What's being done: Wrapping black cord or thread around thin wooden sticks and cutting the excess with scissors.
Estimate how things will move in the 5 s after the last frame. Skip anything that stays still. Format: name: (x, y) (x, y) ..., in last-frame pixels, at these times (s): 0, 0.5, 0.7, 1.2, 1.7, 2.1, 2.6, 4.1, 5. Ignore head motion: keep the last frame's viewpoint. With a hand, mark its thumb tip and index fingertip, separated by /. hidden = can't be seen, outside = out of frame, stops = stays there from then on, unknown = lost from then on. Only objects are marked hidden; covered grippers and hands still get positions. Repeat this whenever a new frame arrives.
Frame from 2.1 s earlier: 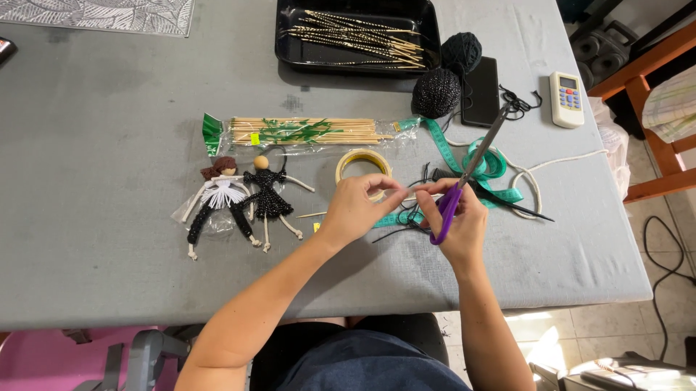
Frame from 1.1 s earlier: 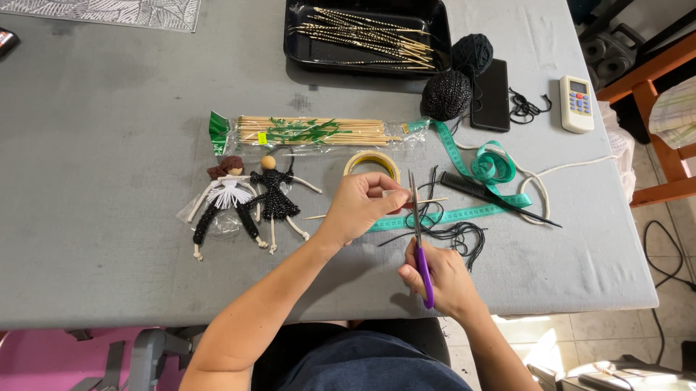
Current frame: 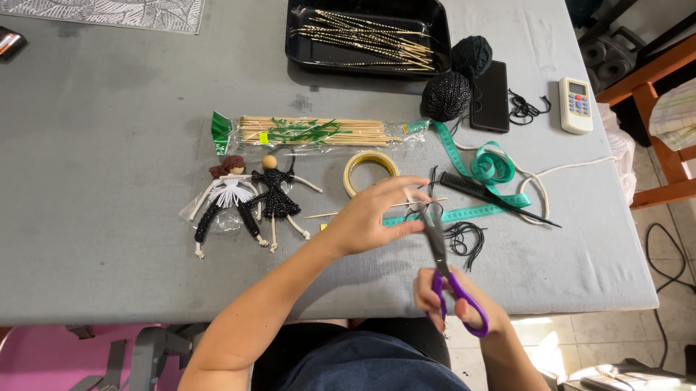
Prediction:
purple-handled scissors: (442, 265) (432, 256) (430, 256) (434, 256) (439, 266) (455, 270) (455, 260) (428, 255) (430, 264)
left hand: (422, 227)/(428, 203) (412, 198)/(415, 200) (413, 199)/(415, 201) (414, 200)/(416, 203) (420, 216)/(433, 199) (420, 225)/(443, 207) (422, 203)/(423, 206) (409, 200)/(405, 206) (423, 219)/(423, 202)
right hand: (462, 308)/(439, 305) (410, 284)/(433, 276) (411, 284)/(430, 280) (414, 280)/(433, 282) (420, 288)/(433, 303) (496, 289)/(463, 319) (432, 286)/(452, 288) (407, 279)/(424, 279) (411, 294)/(431, 298)

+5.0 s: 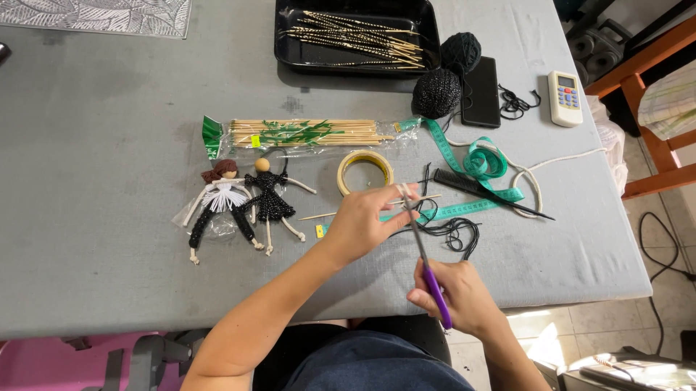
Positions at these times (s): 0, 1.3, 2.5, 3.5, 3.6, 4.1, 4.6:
purple-handled scissors: (425, 261) (429, 269) (424, 260) (456, 256) (456, 257) (463, 271) (457, 243)
piece of masking tape: (411, 206) hidden (413, 200) hidden hidden hidden (391, 192)
left hand: (417, 216)/(416, 199) (406, 221)/(415, 207) (407, 200)/(407, 201) (385, 189)/(379, 191) (387, 189)/(379, 189) (390, 190)/(374, 179) (396, 180)/(399, 183)
right hand: (408, 292)/(428, 295) (473, 293)/(438, 318) (404, 285)/(424, 285) (430, 272)/(441, 285) (430, 275)/(439, 288) (426, 285)/(442, 289) (435, 250)/(461, 239)

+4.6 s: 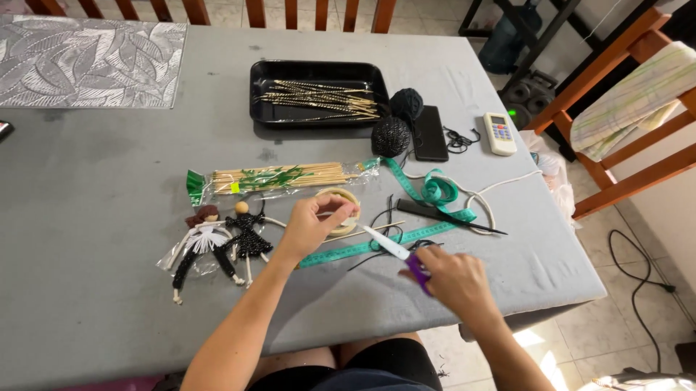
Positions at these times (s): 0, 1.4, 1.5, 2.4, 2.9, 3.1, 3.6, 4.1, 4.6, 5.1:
purple-handled scissors: (407, 256) (483, 264) stops
thin wooden stick: (353, 234) (353, 234) (353, 234) (353, 234) (353, 234) (353, 234) (342, 237) (362, 233) (374, 237) (374, 226)
short black cord: (372, 257) (372, 257) (372, 257) (372, 257) (372, 257) (369, 262) (371, 257) (373, 251) (376, 244) (387, 225)
left hand: (352, 208)/(356, 211) (364, 217)/(378, 224) (364, 216)/(380, 226) (374, 237)/(381, 200) (362, 224)/(358, 178) (347, 204)/(341, 178) (312, 180)/(309, 158) (311, 181)/(308, 158) (347, 211)/(346, 180) (376, 232)/(375, 207)
right hand: (400, 272)/(422, 260) (513, 287)/(509, 256) (459, 254)/(461, 236) (384, 208)/(384, 212) (381, 220)/(388, 206) (367, 265)/(361, 258) (318, 244)/(319, 243) (304, 241)/(309, 245) (406, 211)/(403, 209) (393, 209)/(391, 205)

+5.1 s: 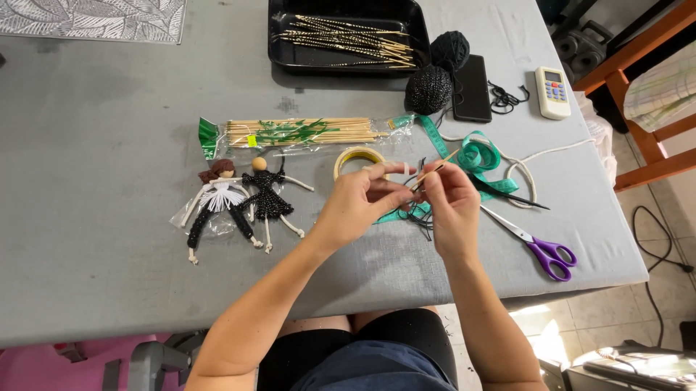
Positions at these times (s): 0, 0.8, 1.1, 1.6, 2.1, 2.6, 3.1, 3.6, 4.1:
thin wooden stick: (405, 190) (380, 209) (375, 208) (370, 215) (331, 211) (335, 230) (352, 232) (354, 238) (337, 252)
short black cord: (418, 190) (424, 197) (417, 203) (424, 205) (403, 229) (391, 227) (395, 226) (397, 234) (421, 228)
left hand: (412, 198)/(411, 170) (429, 196)/(420, 154) (430, 191)/(421, 151) (435, 198)/(428, 154) (420, 213)/(430, 182) (414, 210)/(412, 164) (422, 211)/(420, 175) (428, 219)/(426, 182) (431, 230)/(435, 177)
right hand: (429, 173)/(427, 168) (433, 174)/(427, 178) (433, 182)/(426, 184) (438, 188)/(439, 188) (436, 178)/(434, 171) (442, 200)/(448, 194) (430, 205)/(438, 201) (435, 201)/(444, 206) (443, 217)/(468, 212)

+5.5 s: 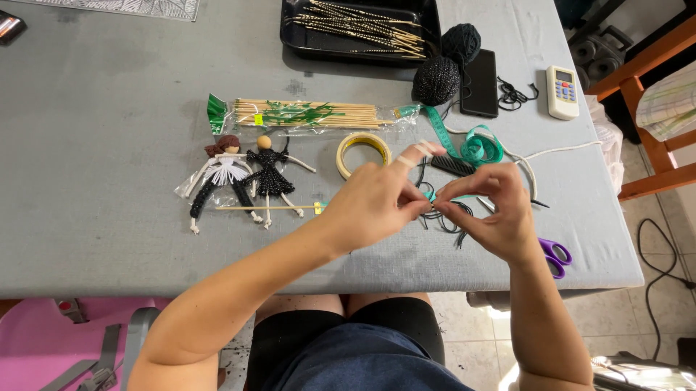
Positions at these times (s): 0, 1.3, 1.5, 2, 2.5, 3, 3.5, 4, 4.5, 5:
thin wooden stick: (324, 206) (327, 184) (357, 195) (432, 168) (453, 181) (467, 162) (438, 198) (440, 213) (459, 211) (468, 197)
short black cord: (431, 206) (434, 184) (436, 179) (433, 155) (413, 170) (402, 177) (410, 170) (404, 185) stops
left hand: (425, 209)/(439, 151) (419, 199)/(438, 197) (425, 188)/(430, 152) (430, 153)/(412, 115) (393, 170)/(391, 161) (382, 159)/(380, 156) (395, 169)/(394, 167) (394, 175)/(390, 176) (388, 175)/(383, 172) (382, 178)/(379, 183)
right hand: (437, 205)/(471, 186) (442, 196)/(426, 180) (453, 170)/(440, 158) (425, 169)/(425, 168) (424, 174)/(423, 171) (412, 186)/(411, 188) (431, 150)/(406, 155) (403, 176)/(406, 190) (407, 182)/(409, 181) (406, 183)/(409, 184)

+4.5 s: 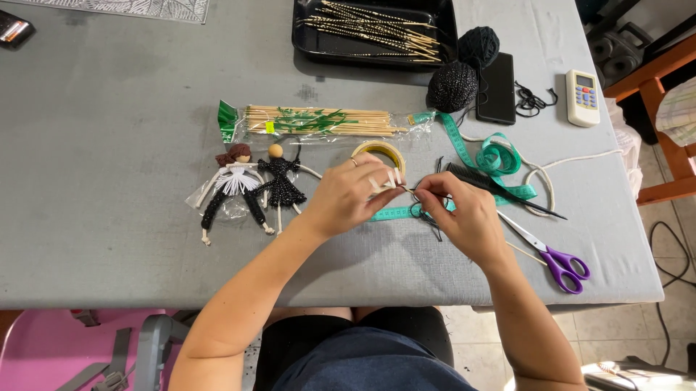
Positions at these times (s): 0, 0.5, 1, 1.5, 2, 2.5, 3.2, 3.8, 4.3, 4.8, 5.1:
thin wooden stick: (473, 225) (483, 211) (484, 208) (489, 206) (490, 197) (483, 186) (480, 189) (477, 189) stops
left hand: (400, 186)/(394, 182) (394, 190)/(390, 194) (395, 189)/(391, 192) (400, 191)/(394, 194) (392, 189)/(388, 191) (390, 190)/(386, 188) (387, 194)/(385, 192) (395, 193)/(397, 193) stops

